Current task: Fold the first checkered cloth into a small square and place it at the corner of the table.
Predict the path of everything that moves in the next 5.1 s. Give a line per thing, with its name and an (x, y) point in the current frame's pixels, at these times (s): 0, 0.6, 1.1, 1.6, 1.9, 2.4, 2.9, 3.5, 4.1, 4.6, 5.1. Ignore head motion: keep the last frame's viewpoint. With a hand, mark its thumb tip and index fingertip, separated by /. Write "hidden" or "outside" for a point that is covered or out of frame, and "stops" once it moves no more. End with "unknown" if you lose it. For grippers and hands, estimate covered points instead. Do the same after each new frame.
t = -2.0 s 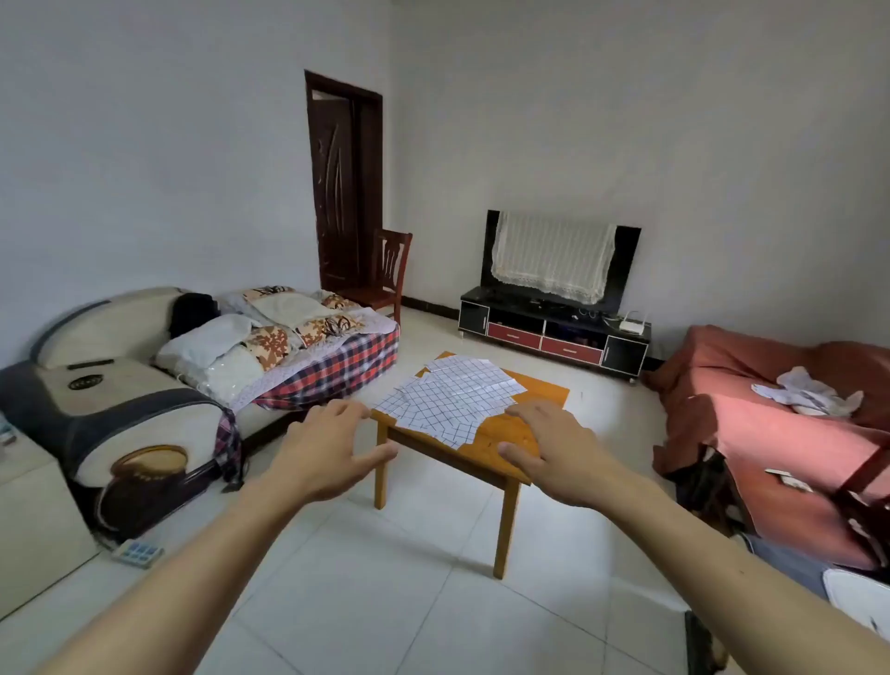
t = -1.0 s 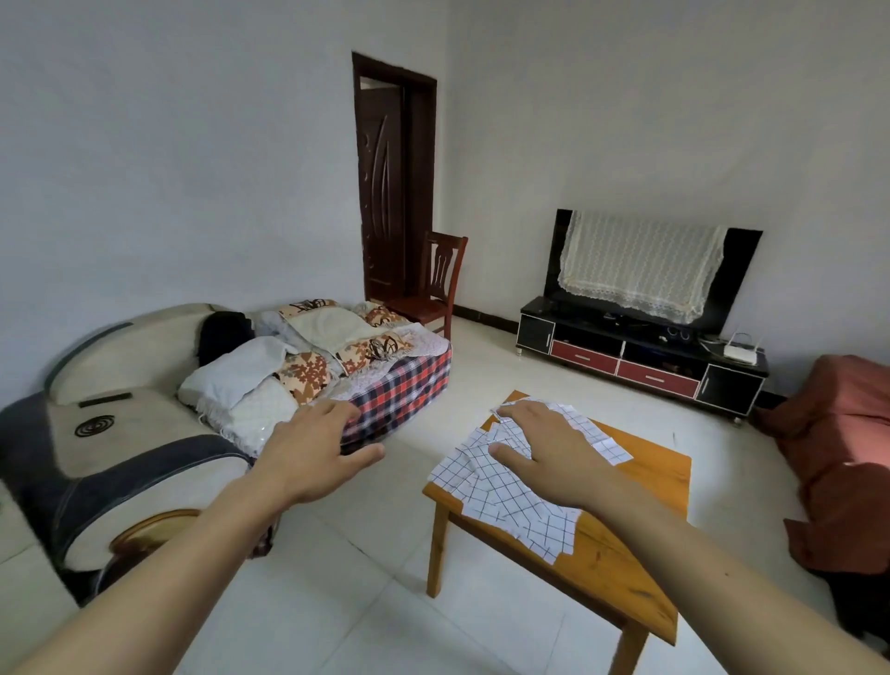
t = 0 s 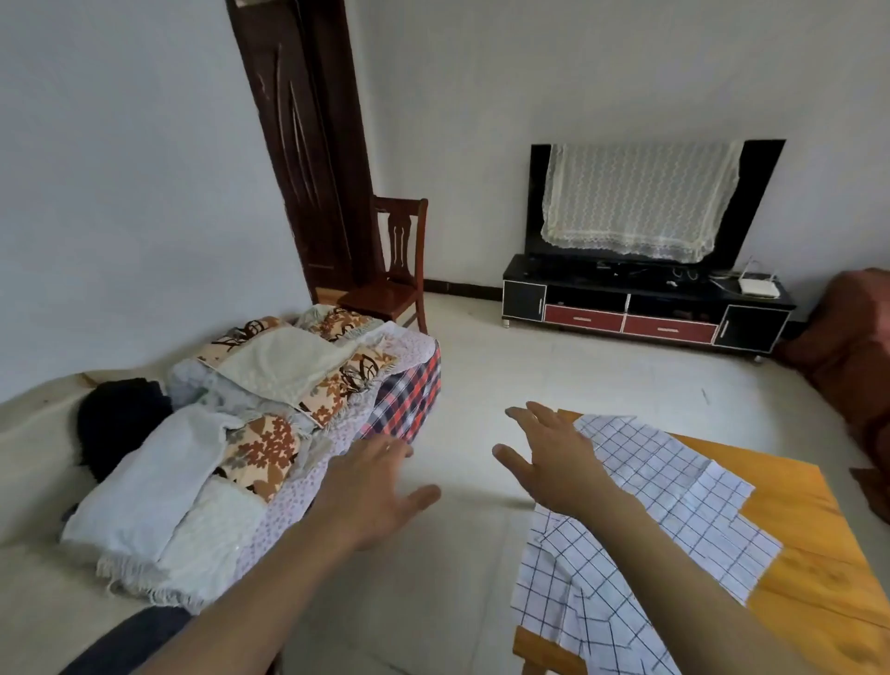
white checkered cloth: (651, 482) (651, 482) (651, 482) (651, 482) (651, 482) (651, 482) (651, 482) (636, 480) (641, 460) (648, 468) (657, 488)
left hand: (444, 482)/(413, 444) (461, 340)/(458, 329) (530, 308)/(537, 301) (599, 292)/(612, 288) (624, 314)/(643, 315) (625, 355)/(645, 361) (593, 402)/(608, 409) (592, 416)/(603, 420) (623, 400)/(623, 398) (653, 407)/(654, 404) (695, 440)/(695, 436)
right hand: (499, 443)/(511, 406) (506, 352)/(526, 338) (566, 332)/(592, 328) (630, 326)/(658, 334) (630, 339)/(656, 353) (602, 368)/(622, 385) (563, 416)/(577, 433) (543, 445)/(564, 446) (571, 437)/(575, 432) (606, 455)/(610, 451) (677, 512)/(677, 508)

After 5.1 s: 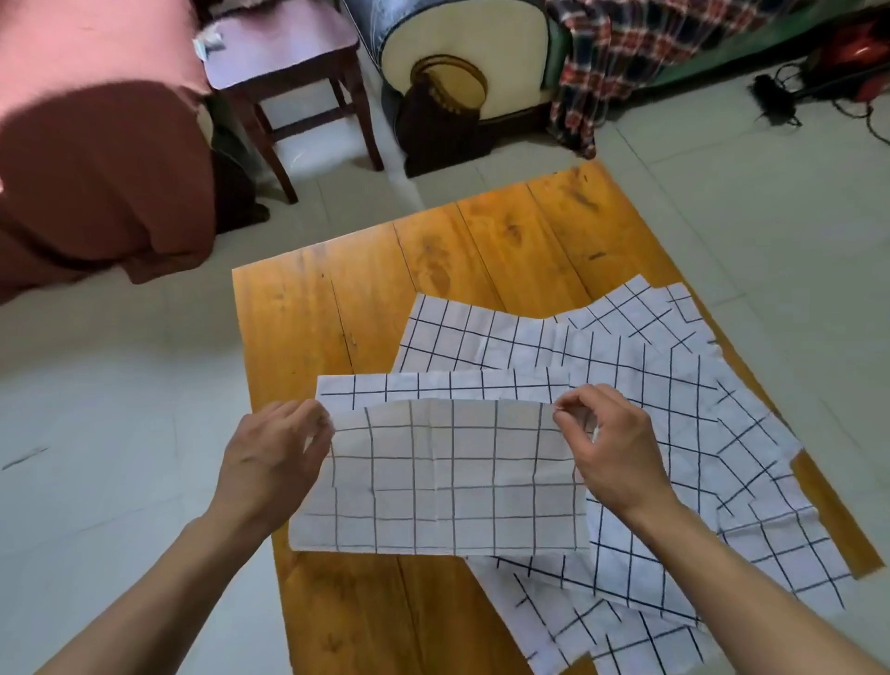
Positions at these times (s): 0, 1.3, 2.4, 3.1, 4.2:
white checkered cloth: (441, 466) (443, 458) (440, 450) stops
left hand: (330, 430)/(320, 432) (344, 395)/(335, 378) (400, 478)/(389, 436) (422, 515)/(435, 462) (435, 529)/(438, 473)
right hand: (560, 414)/(557, 416) (534, 375)/(532, 377) (466, 463)/(484, 413) (450, 533)/(469, 467) (440, 537)/(437, 485)

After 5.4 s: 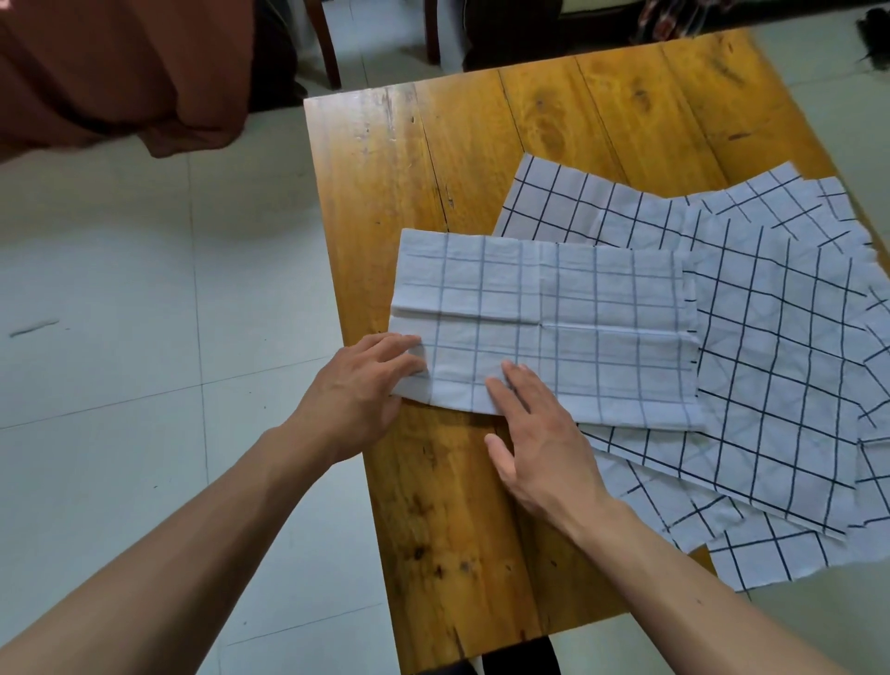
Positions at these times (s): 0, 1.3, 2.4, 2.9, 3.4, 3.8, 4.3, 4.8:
white checkered cloth: (540, 326) (542, 329) (561, 330) (621, 354) (646, 372) (656, 348) (662, 331) (664, 303)
left hand: (406, 401)/(423, 362) (401, 401)/(418, 381) (483, 421)/(479, 412) (478, 424)/(495, 410) (566, 457)/(566, 452) (568, 406)/(554, 397) (571, 379)/(570, 355) (572, 312)/(570, 312)
right hand: (485, 430)/(490, 371) (486, 419)/(494, 371) (514, 434)/(501, 404) (628, 445)/(634, 440) (700, 466)/(699, 426) (716, 442)/(699, 415) (734, 406)/(735, 442) (744, 378)/(753, 406)

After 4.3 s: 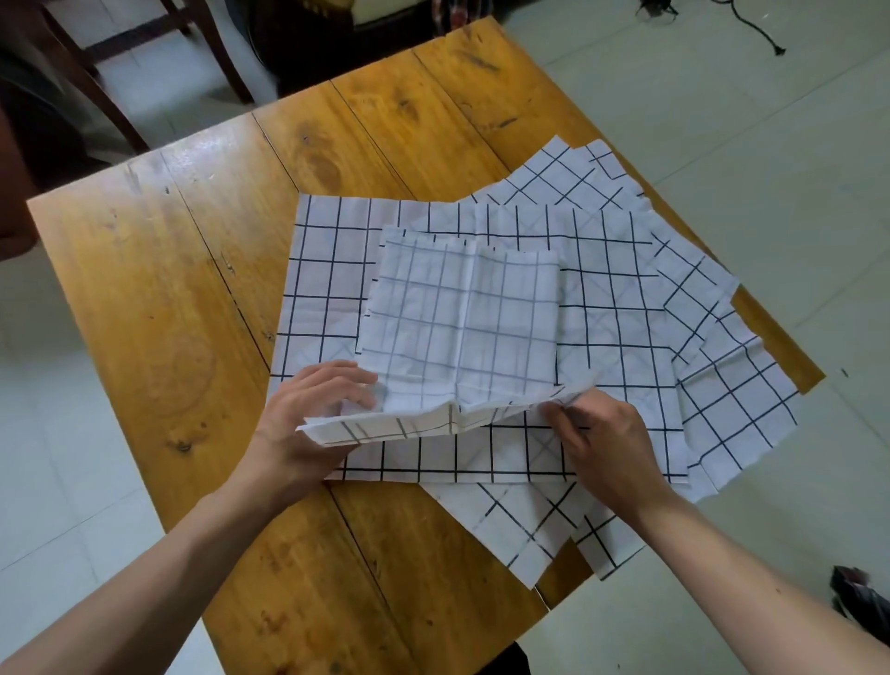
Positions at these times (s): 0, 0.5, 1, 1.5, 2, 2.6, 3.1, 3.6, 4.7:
white checkered cloth: (460, 348) (459, 317) (467, 314) stops
left hand: (382, 430)/(375, 405) (374, 354)/(372, 354) (383, 337)/(353, 295) (384, 336)/(360, 297) (381, 347)/(377, 347) (410, 356)/(392, 339) (407, 356)/(389, 339) (423, 368)/(415, 327) (418, 382)/(450, 342)
right hand: (547, 399)/(562, 431) (553, 365)/(566, 392) (557, 352)/(561, 374) (554, 347)/(560, 364) (529, 361)/(516, 334) (470, 350)/(473, 309) (481, 360)/(482, 306) (483, 369)/(489, 312) (510, 385)/(547, 292)

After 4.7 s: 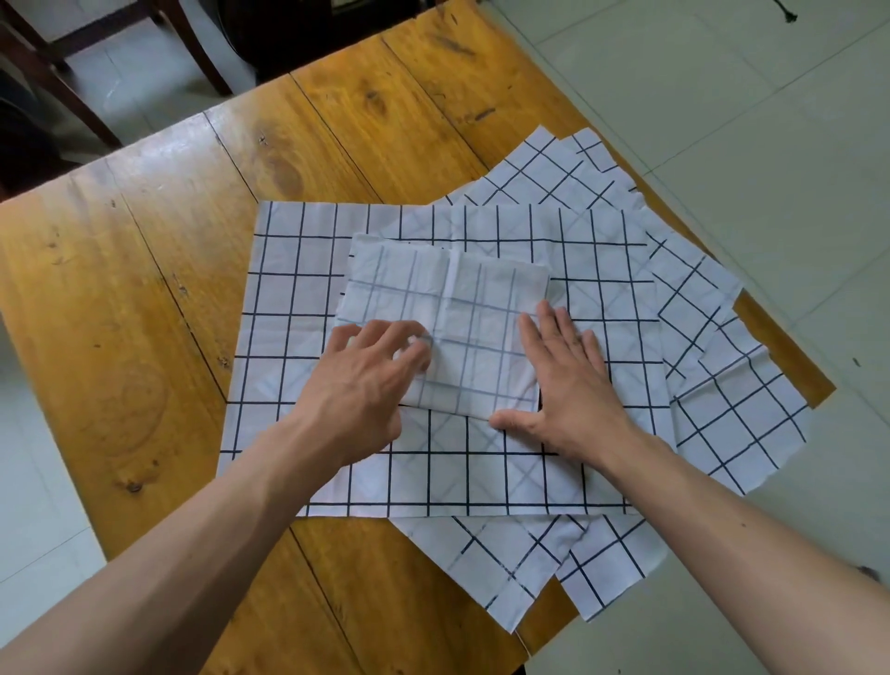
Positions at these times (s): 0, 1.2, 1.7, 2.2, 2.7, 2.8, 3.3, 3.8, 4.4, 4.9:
white checkered cloth: (439, 328) (437, 380) (443, 417) (411, 442) (401, 415) (402, 411) (406, 398) (403, 397) stops
left hand: (388, 410)/(421, 366) (410, 464)/(405, 461) (339, 477)/(346, 465) (353, 542)/(362, 524) (348, 481)/(343, 476) (343, 464)/(335, 469) (340, 422)/(326, 441) (348, 429)/(314, 414) (398, 436)/(375, 406) (401, 436)/(400, 382)
right hand: (488, 410)/(527, 306) (458, 432)/(439, 442) (490, 456)/(474, 462) (483, 479)/(481, 463) (473, 439)/(486, 448) (476, 427)/(493, 440) (488, 391)/(495, 402) (480, 376)/(495, 391) (482, 366)/(487, 354) (412, 437)/(406, 361)

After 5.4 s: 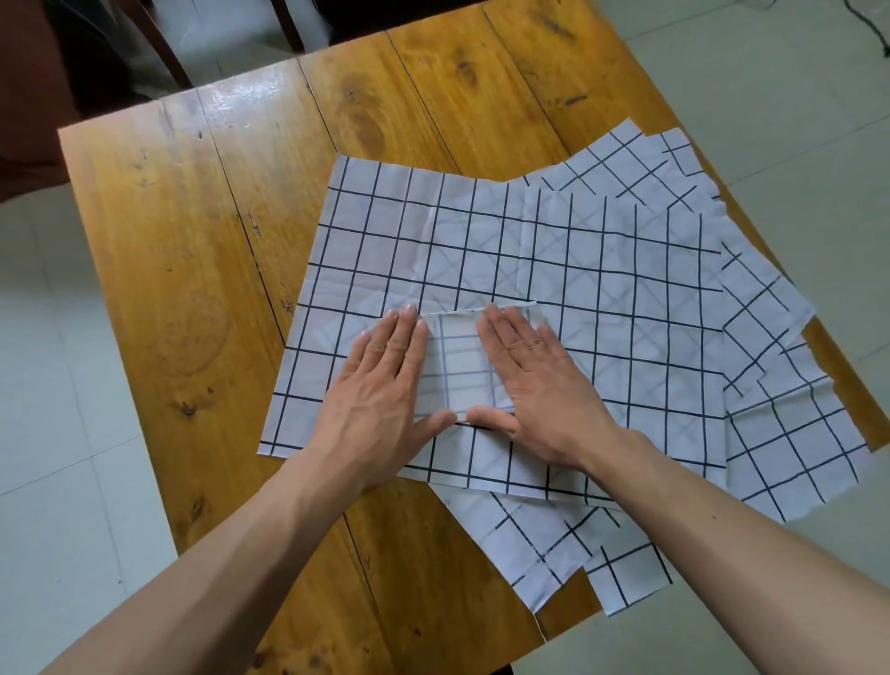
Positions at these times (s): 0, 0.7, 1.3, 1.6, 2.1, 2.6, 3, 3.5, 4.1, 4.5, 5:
white checkered cloth: (460, 362) (463, 366) (473, 349) (453, 368) hidden hidden hidden hidden hidden hidden hidden
left hand: (457, 406)/(419, 315) (439, 430)/(440, 374) (422, 382)/(424, 374) (364, 353)/(357, 348) unknown
right hand: (467, 406)/(486, 313) (489, 425)/(498, 339) (529, 399)/(513, 372) (539, 360)/(540, 359) unknown

